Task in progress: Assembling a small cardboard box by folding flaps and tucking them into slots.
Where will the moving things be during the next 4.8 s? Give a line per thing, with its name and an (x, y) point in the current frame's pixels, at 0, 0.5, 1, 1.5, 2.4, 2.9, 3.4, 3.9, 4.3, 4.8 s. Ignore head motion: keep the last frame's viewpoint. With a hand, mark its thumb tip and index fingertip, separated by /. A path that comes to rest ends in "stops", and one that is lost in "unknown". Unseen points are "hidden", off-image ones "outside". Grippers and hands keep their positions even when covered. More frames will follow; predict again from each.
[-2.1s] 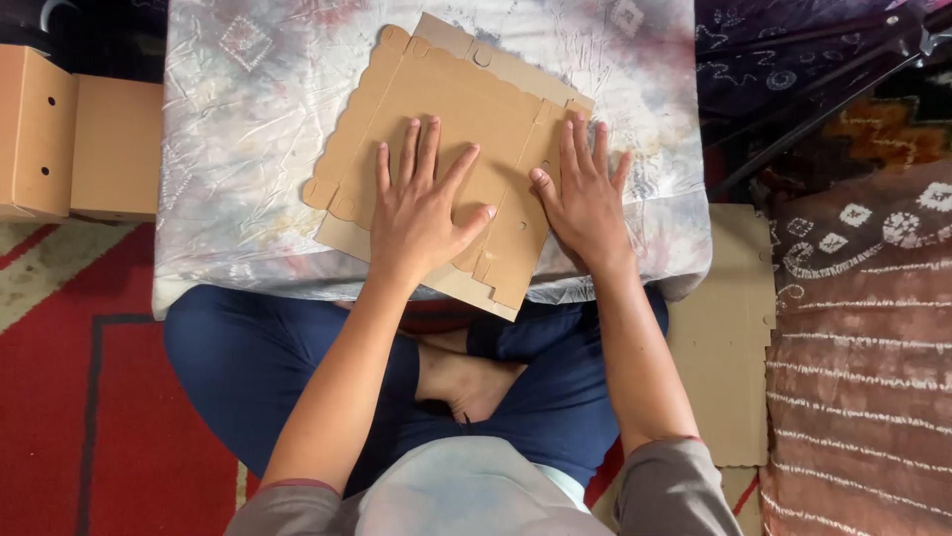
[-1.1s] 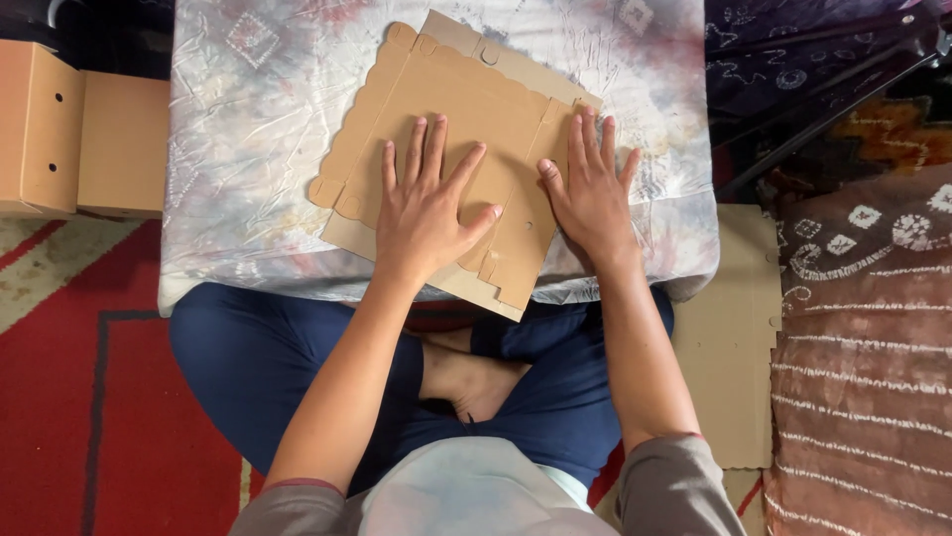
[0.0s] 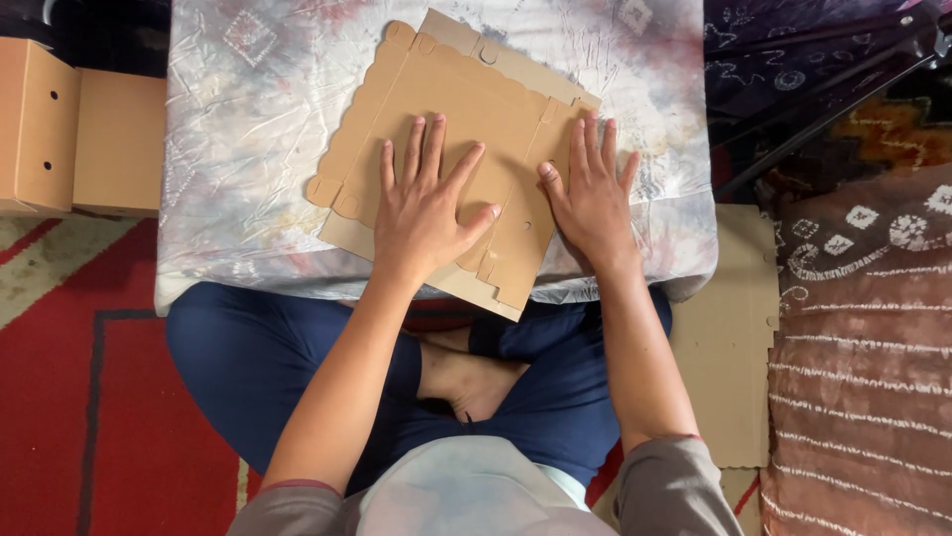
right hand: (537, 166)/(578, 123) (486, 348)/(517, 275) (538, 166)/(575, 126) (487, 345)/(518, 272) (491, 332)/(531, 257) (528, 205)/(555, 161) (493, 326)/(529, 259) (533, 173)/(574, 130) (501, 271)/(546, 208) (514, 216)/(554, 166)

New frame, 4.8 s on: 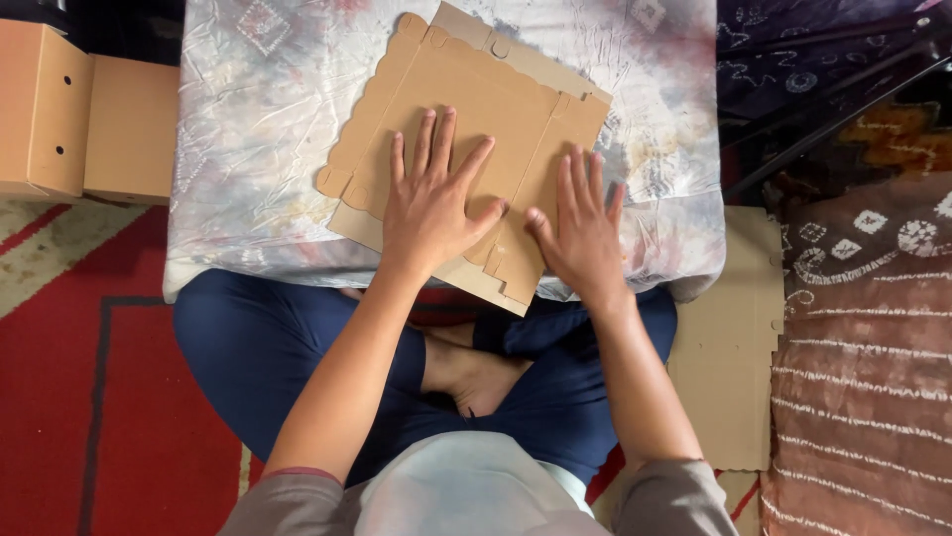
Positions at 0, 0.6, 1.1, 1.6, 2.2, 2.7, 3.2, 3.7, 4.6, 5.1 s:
right hand: (522, 210)/(563, 160) (500, 318)/(536, 246) (547, 158)/(584, 123) (498, 315)/(536, 247) (554, 160)/(588, 113) (508, 322)/(533, 252) (544, 169)/(575, 122) (515, 294)/(543, 228) (498, 333)/(527, 263) (544, 171)/(580, 123)

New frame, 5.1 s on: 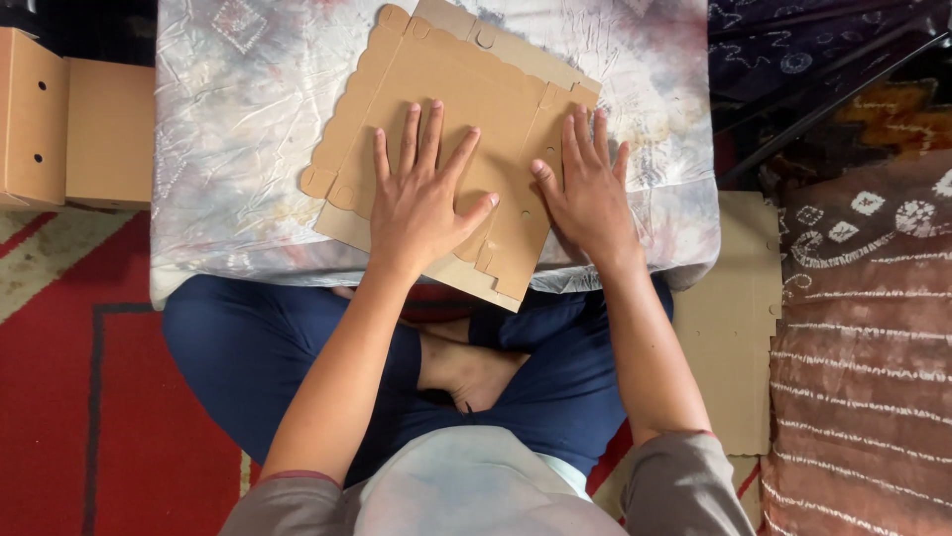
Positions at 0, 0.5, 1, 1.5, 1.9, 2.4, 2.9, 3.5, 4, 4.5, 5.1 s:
right hand: (531, 162)/(567, 111) (506, 305)/(533, 235) (533, 192)/(568, 136) (505, 279)/(535, 212) (532, 163)/(568, 115) (487, 326)/(518, 253) (524, 167)/(565, 122) (504, 277)/(539, 210) (514, 207)/(556, 157) (502, 266)/(541, 200) (492, 272)/(533, 211)

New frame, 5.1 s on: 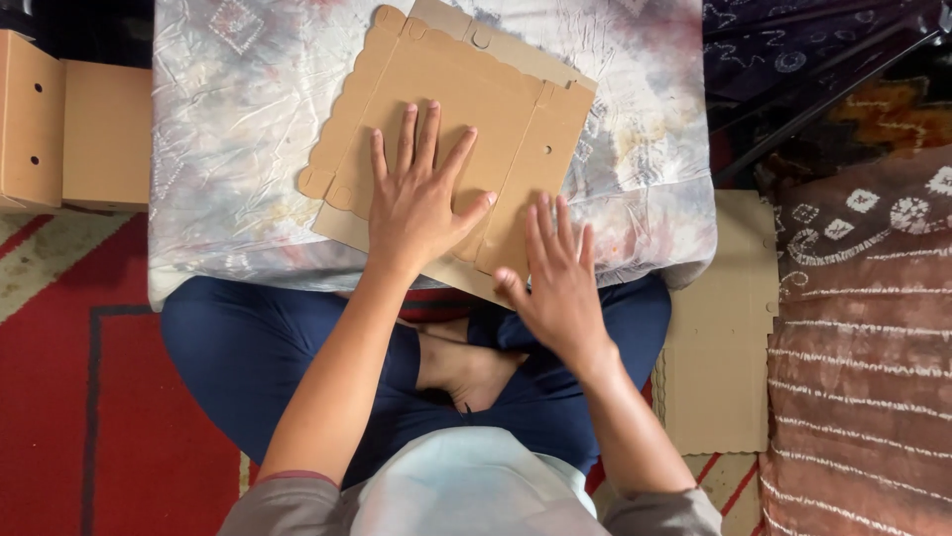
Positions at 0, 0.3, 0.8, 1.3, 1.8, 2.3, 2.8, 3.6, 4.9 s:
right hand: (489, 271)/(530, 210) (483, 305)/(523, 240) (520, 170)/(565, 129) (488, 318)/(521, 250) (532, 155)/(573, 114) (487, 327)/(522, 257) (524, 163)/(567, 127) (517, 172)/(560, 129) (511, 221)/(551, 175)

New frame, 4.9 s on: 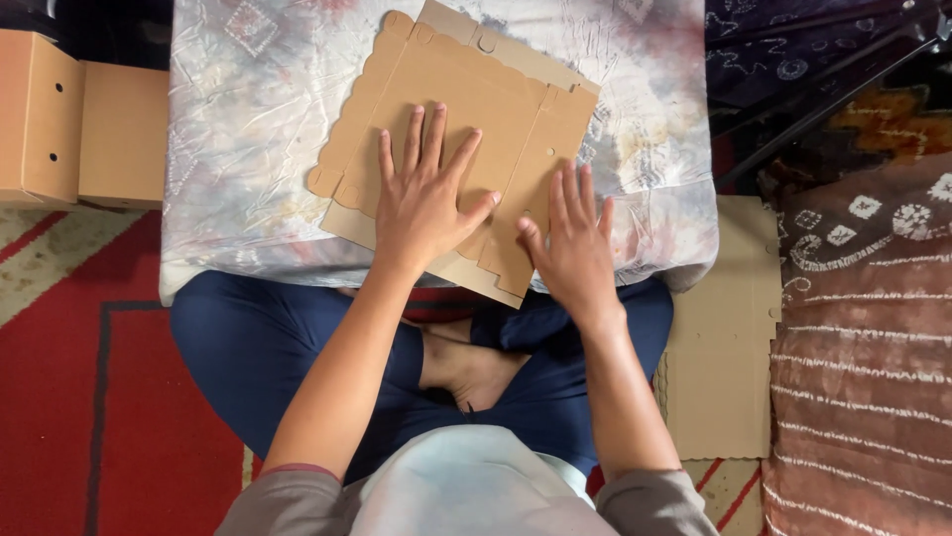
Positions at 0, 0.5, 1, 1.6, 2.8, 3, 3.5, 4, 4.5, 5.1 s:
brown die-cut cardboard box blank: (452, 152) (452, 152) (452, 152) (462, 152) (580, 177) (592, 185) (561, 165) (498, 150) (484, 149) (498, 151)
left hand: (498, 197)/(478, 138) (439, 179)/(424, 128) (394, 188)/(349, 132) (335, 147)/(306, 105) (503, 194)/(510, 152) (387, 215)/(365, 176) (371, 279)/(342, 227) (337, 308)/(356, 298) (492, 319)/(504, 321) (333, 221)/(299, 178)
right hand: (515, 219)/(555, 175) (528, 280)/(546, 234) (523, 267)/(544, 222) (549, 265)/(558, 218) (694, 270)/(712, 245) (711, 256)/(735, 229) (666, 195)/(661, 180) (627, 161)/(698, 129) (605, 203)/(610, 160) (535, 316)/(562, 275)

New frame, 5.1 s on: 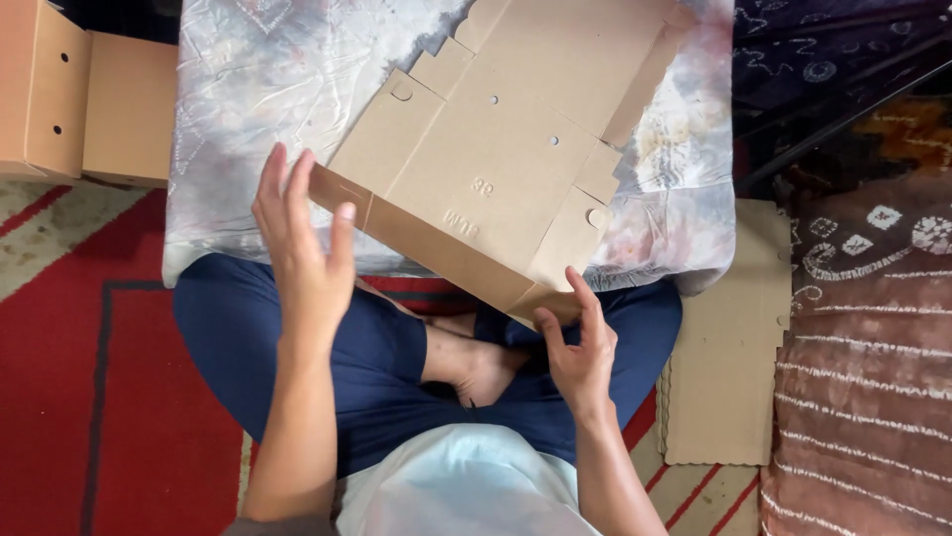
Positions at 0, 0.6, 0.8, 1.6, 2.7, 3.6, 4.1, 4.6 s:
brown die-cut cardboard box blank: (513, 140) (546, 143) (545, 141) (549, 135) (502, 130) stops
left hand: (344, 203)/(312, 157) (383, 271)/(404, 270) (407, 247)/(406, 219) (444, 250)/(424, 188) (445, 280)/(426, 220) (430, 279)/(432, 244) (416, 275)/(415, 224) (429, 262)/(413, 222)
right hand: (544, 310)/(575, 270) (626, 284)/(654, 265) (598, 299)/(628, 279) (579, 311)/(642, 288) (549, 282)/(658, 252) (442, 266)/(451, 251) (447, 265)/(452, 275) (452, 263)/(452, 275)

